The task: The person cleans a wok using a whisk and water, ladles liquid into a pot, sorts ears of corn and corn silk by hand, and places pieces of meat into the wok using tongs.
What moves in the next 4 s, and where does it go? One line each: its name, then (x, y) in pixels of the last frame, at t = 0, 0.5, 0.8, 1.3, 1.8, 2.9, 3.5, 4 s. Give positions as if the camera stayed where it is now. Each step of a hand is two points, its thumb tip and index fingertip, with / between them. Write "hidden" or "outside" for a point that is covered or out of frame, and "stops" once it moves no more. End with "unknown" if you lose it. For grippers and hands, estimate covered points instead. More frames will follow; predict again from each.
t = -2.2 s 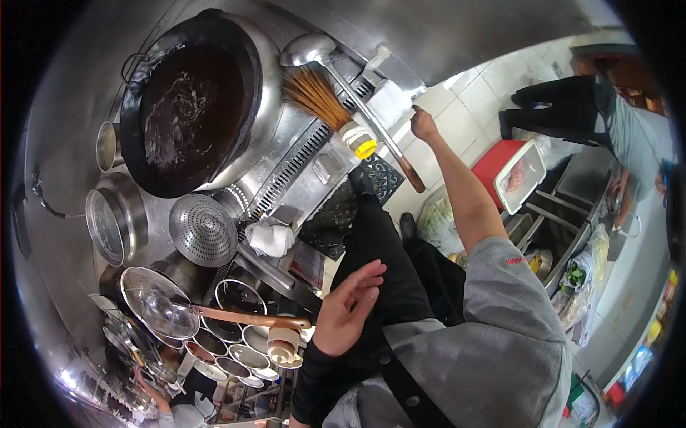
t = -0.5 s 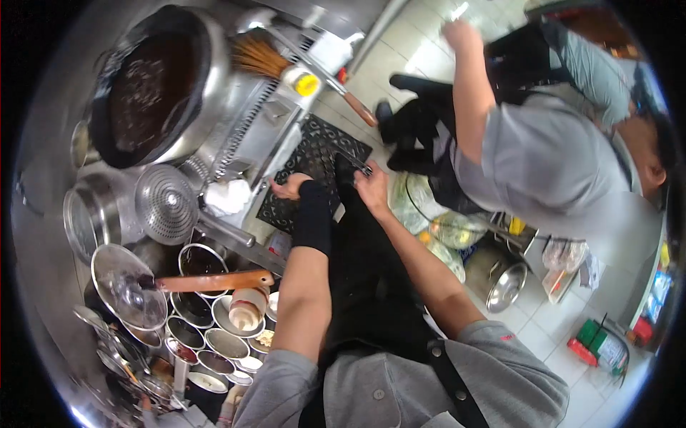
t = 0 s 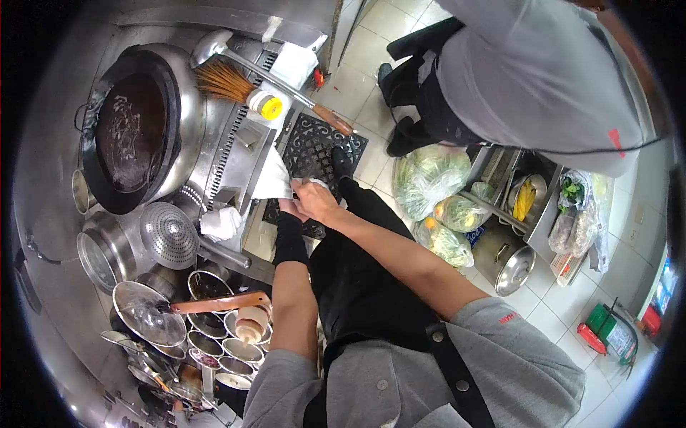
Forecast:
long metal tongs: (297, 194) (306, 199) (313, 202) (326, 209) (383, 321) (385, 318) (347, 410) (330, 425)
white towel: (274, 179) (275, 168) (275, 170) (290, 178) (279, 250) hidden hidden hidden
left hand: (284, 180)/(302, 176) (282, 168)/(292, 166) (281, 178)/(293, 177) (279, 185)/(283, 189) (370, 280)/(388, 281) (370, 392)/(361, 383) (411, 399)/(410, 396) (421, 398)/(420, 397)
right hand: (300, 199)/(302, 188) (295, 209)/(295, 199) (292, 208)/(295, 204) (336, 233)/(339, 234) (386, 318)/(395, 318) (379, 317)/(390, 316) (363, 408)/(370, 399) (350, 423)/(346, 415)

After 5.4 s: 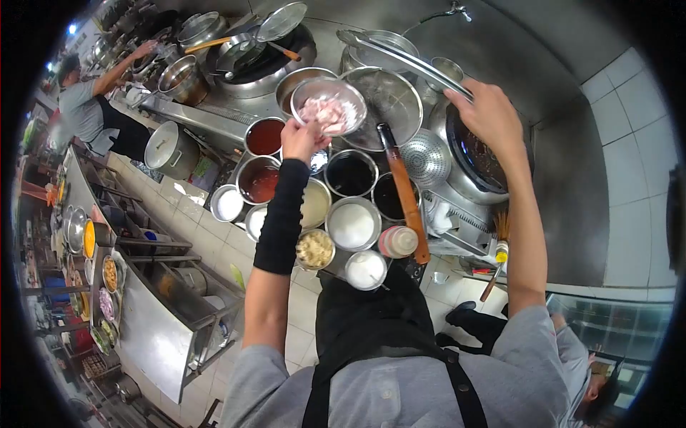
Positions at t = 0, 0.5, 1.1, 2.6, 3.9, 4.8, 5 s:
long metal tongs: (413, 62) (543, 131) (558, 151) (540, 184) (539, 163) (549, 164) (544, 162)
small steel meat bowl: (328, 107) (472, 92) (490, 122) (480, 128) (487, 124) stops
left hand: (316, 122)/(313, 122) (460, 103)/(453, 101) (480, 127)/(475, 125) (470, 135)/(464, 138) stops
right hand: (454, 92)/(467, 94) (569, 156)/(574, 151) (575, 177)/(578, 179) (558, 204)/(562, 207) (558, 190)/(562, 189) (560, 183)/(564, 184) (562, 183)/(566, 183)

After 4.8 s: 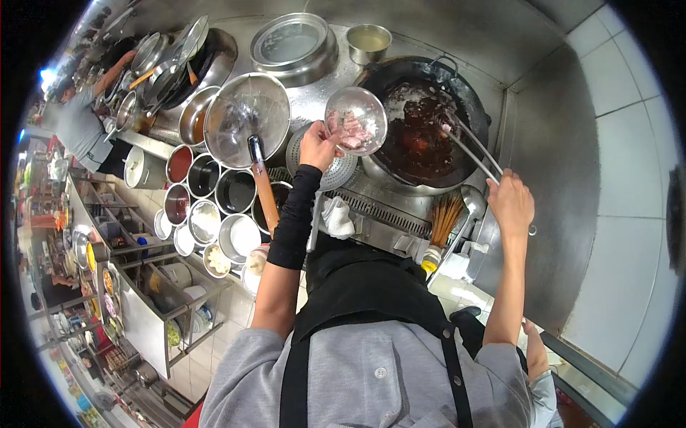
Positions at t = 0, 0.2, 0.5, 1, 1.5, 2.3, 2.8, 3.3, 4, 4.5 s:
long metal tongs: (476, 151) (439, 156) (421, 159) (458, 165) (432, 172) (428, 163) (462, 143) (445, 157) (444, 164) (458, 148)
small steel meat bowl: (356, 121) (350, 116) (354, 106) (359, 113) (354, 119) (370, 117) (366, 119) (369, 113) (375, 118) (378, 120)
left hand: (338, 133)/(326, 140) (331, 134)/(321, 137) (335, 123)/(326, 126) (340, 131)/(332, 133) (339, 135)/(332, 136) (346, 129)/(335, 132) (347, 128)/(331, 135) (344, 124)/(334, 124) (349, 129)/(341, 129) (357, 133)/(349, 131)
right hand: (494, 182)/(505, 182) (474, 191)/(487, 190) (461, 198)/(473, 198) (484, 206)/(496, 204) (466, 205)/(476, 205) (463, 203)/(476, 205) (484, 182)/(495, 184) (481, 201)/(493, 204) (475, 199)/(489, 200) (492, 188)/(501, 189)

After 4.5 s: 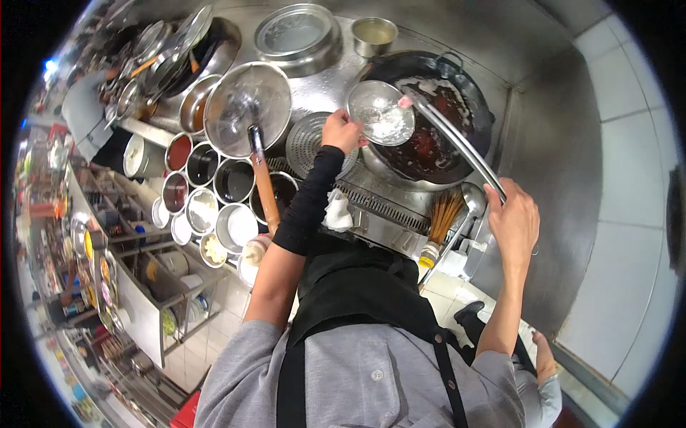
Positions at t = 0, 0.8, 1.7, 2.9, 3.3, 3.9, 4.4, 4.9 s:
long metal tongs: (461, 144) hidden hidden (344, 248) (358, 307) (298, 379) (326, 371) (311, 384)
small steel meat bowl: (381, 112) (136, 303) (119, 315) hidden hidden hidden hidden hidden
left hand: (358, 125)/(350, 123) (143, 321)/(144, 324) (201, 306)/(203, 300) (218, 275)/(233, 268) (294, 347)/(309, 343) (289, 367)/(303, 371) (302, 371)/(311, 373) (255, 403)/(256, 413)
right hand: (494, 187)/(503, 188) (546, 135)/(563, 151) (277, 46)/(282, 40) (333, 294)/(350, 289) (344, 336)/(359, 333) (288, 378)/(282, 381) (308, 377)/(306, 382) (297, 391)/(299, 399)

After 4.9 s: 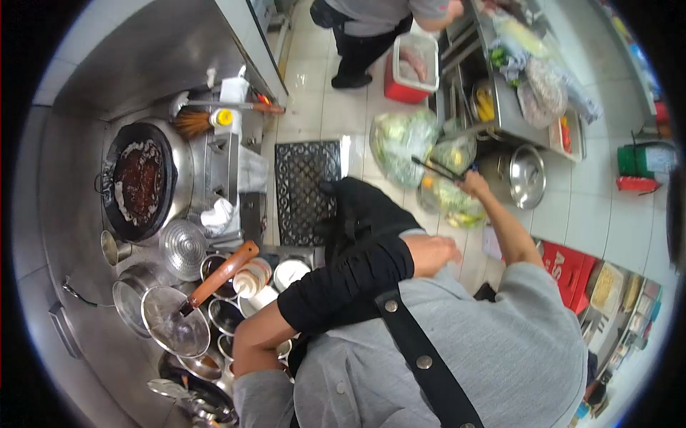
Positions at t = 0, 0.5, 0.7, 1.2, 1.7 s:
long metal tongs: (439, 170) (455, 181) (456, 173) (423, 150) (399, 139)
left hand: (434, 249)/(456, 244) (484, 266)/(495, 259) (484, 243)/(501, 235) (453, 226)/(475, 208) (444, 207)/(446, 196)
right hand: (454, 185)/(468, 178) (471, 196)/(485, 194) (471, 193)/(485, 190) (451, 173)/(463, 171) (424, 161)/(432, 156)

